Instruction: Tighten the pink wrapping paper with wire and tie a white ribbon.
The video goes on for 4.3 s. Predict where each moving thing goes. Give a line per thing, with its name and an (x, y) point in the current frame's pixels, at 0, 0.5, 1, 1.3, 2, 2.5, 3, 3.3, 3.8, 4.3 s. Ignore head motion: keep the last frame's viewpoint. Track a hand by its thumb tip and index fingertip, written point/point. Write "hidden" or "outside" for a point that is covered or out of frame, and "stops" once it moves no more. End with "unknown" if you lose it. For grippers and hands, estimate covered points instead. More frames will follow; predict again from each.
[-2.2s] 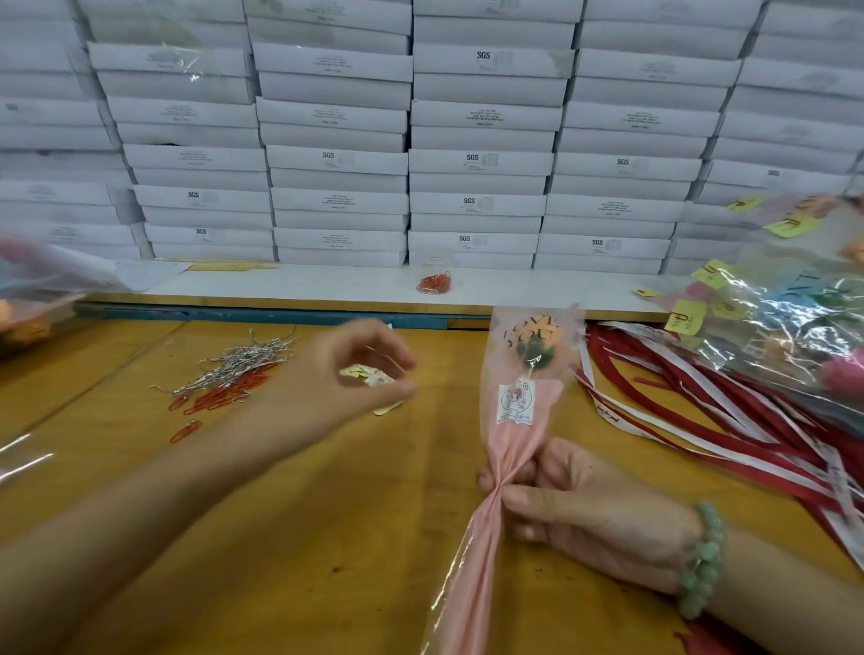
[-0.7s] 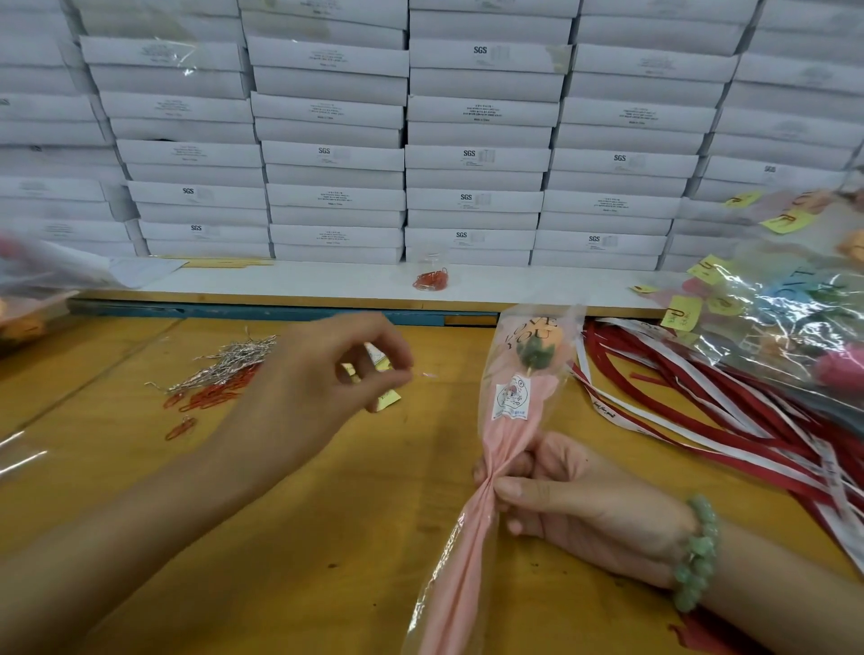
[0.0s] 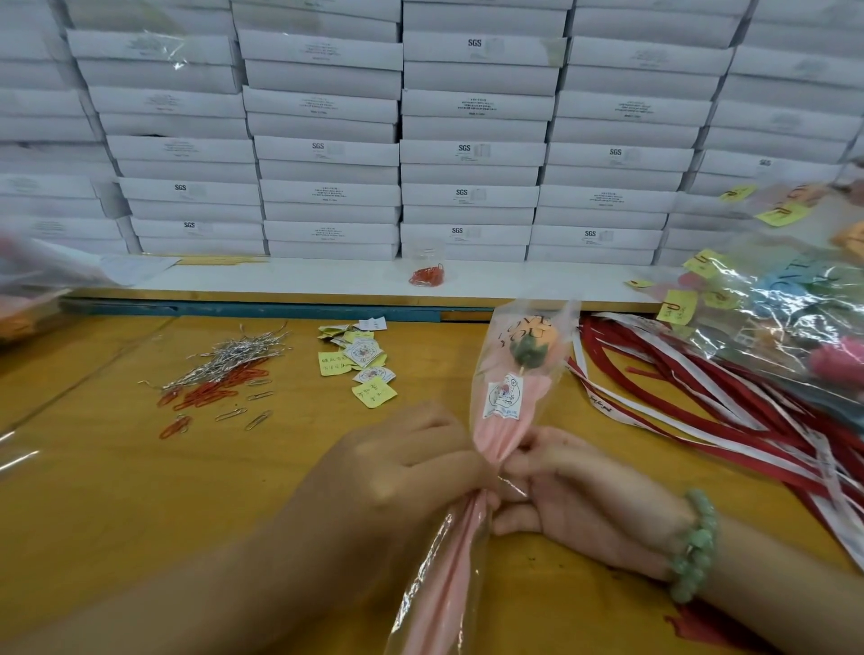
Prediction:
orange rose in pink wrapping and clear sleeve: (483, 473) (479, 469) (479, 462) (476, 468) (472, 469) (460, 465) stops
silver wire twist tie: (453, 426) (482, 472) (473, 456) (476, 467) (477, 474) (467, 480) stops
right hand: (496, 470)/(462, 454) (485, 486)/(464, 448) (490, 478)/(474, 445) (489, 483)/(478, 456) (481, 486)/(466, 454) (472, 484)/(486, 481) (477, 504)/(481, 495) (475, 489)/(495, 498) (478, 475)/(480, 509) (480, 465)/(471, 488)

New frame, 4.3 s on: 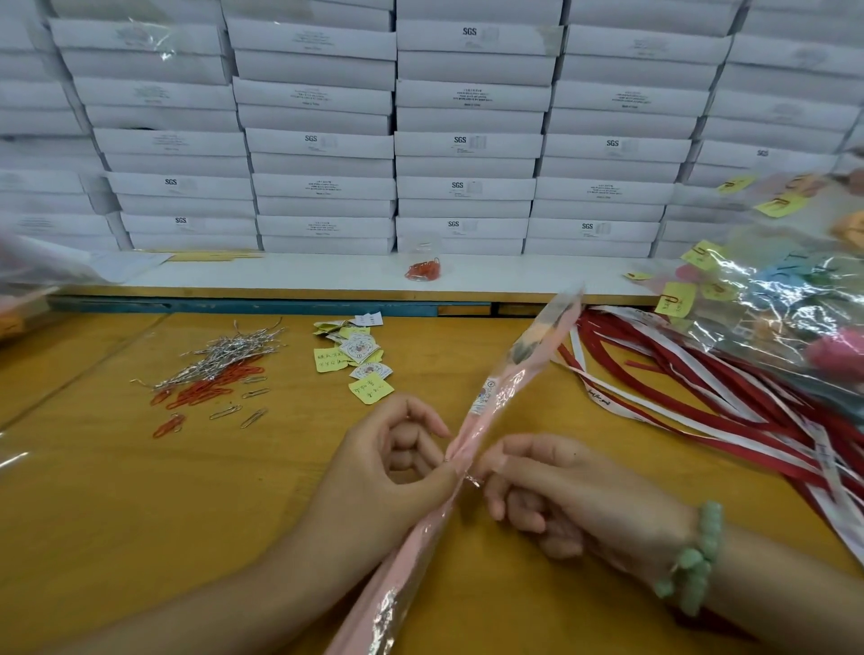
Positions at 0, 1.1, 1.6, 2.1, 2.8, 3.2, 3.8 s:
orange rose in pink wrapping and clear sleeve: (458, 463) (476, 461) (476, 459) (475, 454) (485, 477) (481, 481) (471, 508)
silver wire twist tie: (468, 477) (477, 456) (477, 453) (475, 449) (486, 472) stops
white printed ribbon: hidden hidden (570, 361) (588, 367) (543, 525) (516, 504) (507, 507)
left hand: (475, 466)/(450, 438) (509, 520)/(470, 465) (502, 519)/(467, 466) (496, 506)/(454, 457) (515, 514)/(477, 477) (480, 483)/(474, 476) (452, 450)/(391, 462)
right hand: (479, 461)/(470, 485) (572, 404)/(559, 371) (617, 380)/(584, 368) (547, 403)/(551, 401) (536, 446)/(519, 456) (619, 404)/(616, 378) (544, 513)/(561, 504)

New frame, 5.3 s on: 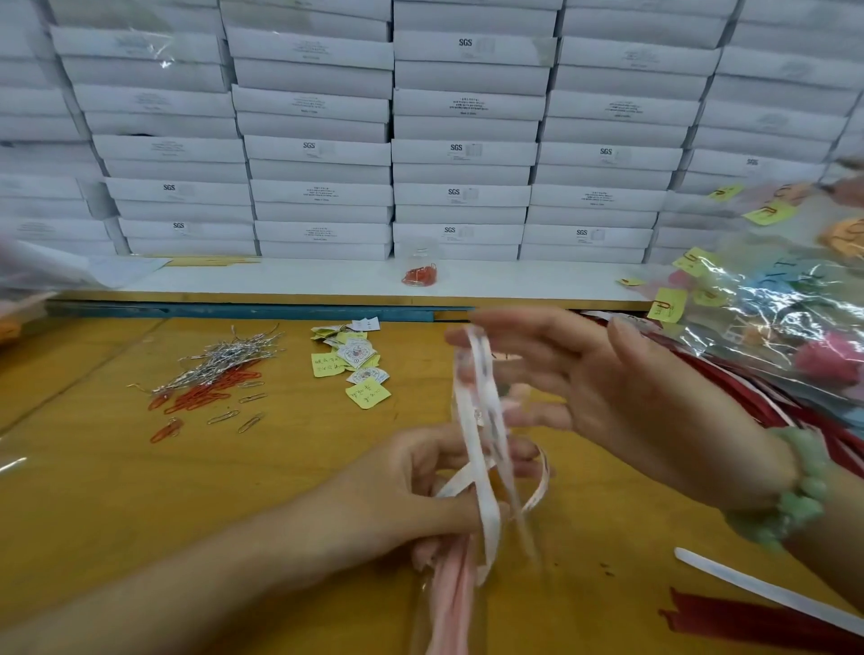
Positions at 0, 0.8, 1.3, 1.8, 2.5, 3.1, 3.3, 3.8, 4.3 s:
white printed ribbon: (479, 466) (465, 465) (478, 438) (475, 453) (479, 442) (477, 467) (482, 472) (466, 469) (467, 469)
left hand: (508, 514)/(538, 465) (467, 453)/(476, 454) (459, 451)/(458, 431) (471, 467)/(465, 444) (468, 474)/(464, 453) (429, 457)/(426, 445) (416, 439)/(411, 436) (404, 438)/(422, 367) (438, 488)/(409, 499)
right hand: (586, 310)/(470, 317) (503, 430)/(495, 407) (478, 479)/(485, 447) (472, 482)/(490, 427) (498, 433)/(504, 410) (544, 433)/(580, 447) (558, 435)/(597, 449) (540, 414)/(552, 425) (501, 472)/(506, 475)

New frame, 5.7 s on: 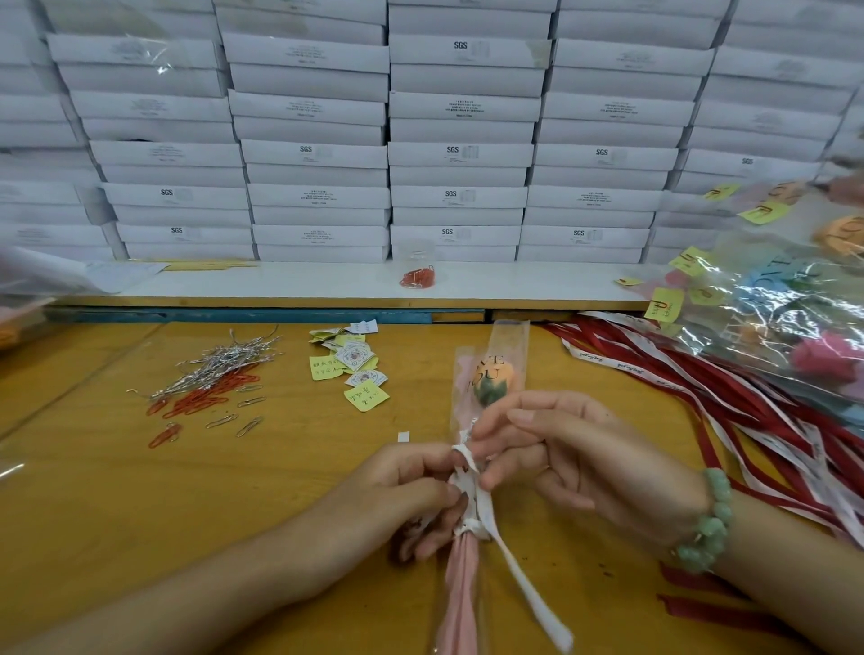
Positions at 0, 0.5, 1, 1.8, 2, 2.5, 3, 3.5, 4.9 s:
white printed ribbon: (474, 489) (475, 498) (465, 481) (462, 475) (454, 474) (469, 477) (484, 481) (481, 475) (487, 479)
left hand: (465, 487)/(464, 518) (472, 462)/(467, 508) (462, 461)/(485, 495) (464, 464)/(469, 457) (463, 472)/(472, 454) (469, 486)/(471, 470) (481, 500)/(480, 485) (463, 488)/(479, 481) (478, 498)/(493, 489)
right hand: (505, 415)/(475, 437) (482, 453)/(451, 449) (474, 467)/(474, 467) (490, 463)/(487, 466) (466, 506)/(464, 504) (460, 495)/(470, 452) (484, 479)/(480, 461) (481, 464)/(477, 464) (478, 477)/(471, 461)

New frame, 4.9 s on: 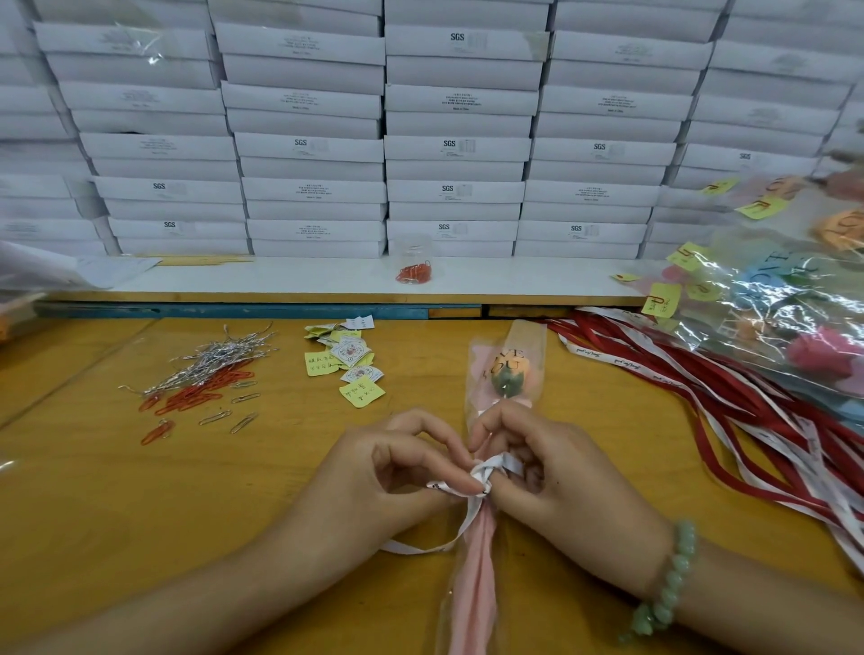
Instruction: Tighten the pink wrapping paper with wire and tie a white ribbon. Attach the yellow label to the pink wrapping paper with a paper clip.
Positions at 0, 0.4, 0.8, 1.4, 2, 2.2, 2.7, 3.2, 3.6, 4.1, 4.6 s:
orange rose in pink wrapping and clear sleeve: (485, 505) (485, 505) (485, 505) (485, 505) (485, 505) (485, 505) (488, 504) (458, 540) (430, 548) (431, 539) (431, 539)
white printed ribbon: (483, 475) (482, 471) (483, 469) (493, 470) (496, 471) (496, 473) (487, 527) hidden hidden hidden hidden
yellow label with writing: (360, 392) (360, 392) (360, 392) (360, 392) (360, 392) (360, 392) (360, 392) (367, 408) (367, 404) (366, 397) (385, 404)
left hand: (474, 494)/(489, 485) (467, 492)/(483, 488) (456, 487)/(476, 478) (440, 484)/(449, 471) (440, 490)/(440, 476) (429, 441)/(439, 466) (350, 403)/(373, 379) (352, 416)/(372, 408) (346, 406)/(362, 398) (359, 410)/(371, 402) (372, 406)/(387, 399)
right hand: (474, 473)/(467, 457) (477, 469)/(471, 471) (478, 445)/(477, 452) (516, 453)/(513, 429) (523, 433)/(540, 423) (537, 378)/(522, 362) (536, 390)/(493, 415) (515, 488)/(467, 528) (531, 555)/(441, 579) (496, 394)/(497, 441) (459, 336)/(450, 351)

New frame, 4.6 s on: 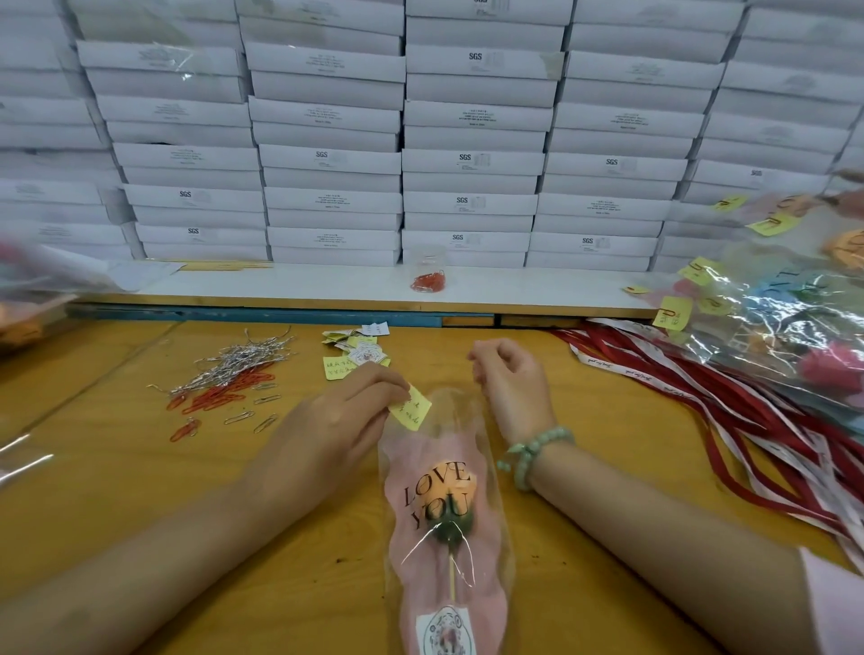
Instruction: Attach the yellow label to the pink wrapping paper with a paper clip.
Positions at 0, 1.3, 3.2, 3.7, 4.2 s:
yellow label with writing: (410, 406) (428, 415) (426, 411) (427, 412) (418, 425)
red paper clip: hidden hidden hidden (364, 380) (409, 407)
left hand: (392, 410)/(406, 403) (375, 419)/(404, 411) unknown
right hand: (475, 344)/(466, 359) (431, 391)/(446, 416) (423, 391)/(438, 393) (420, 396)/(424, 383) (410, 403)/(426, 396)

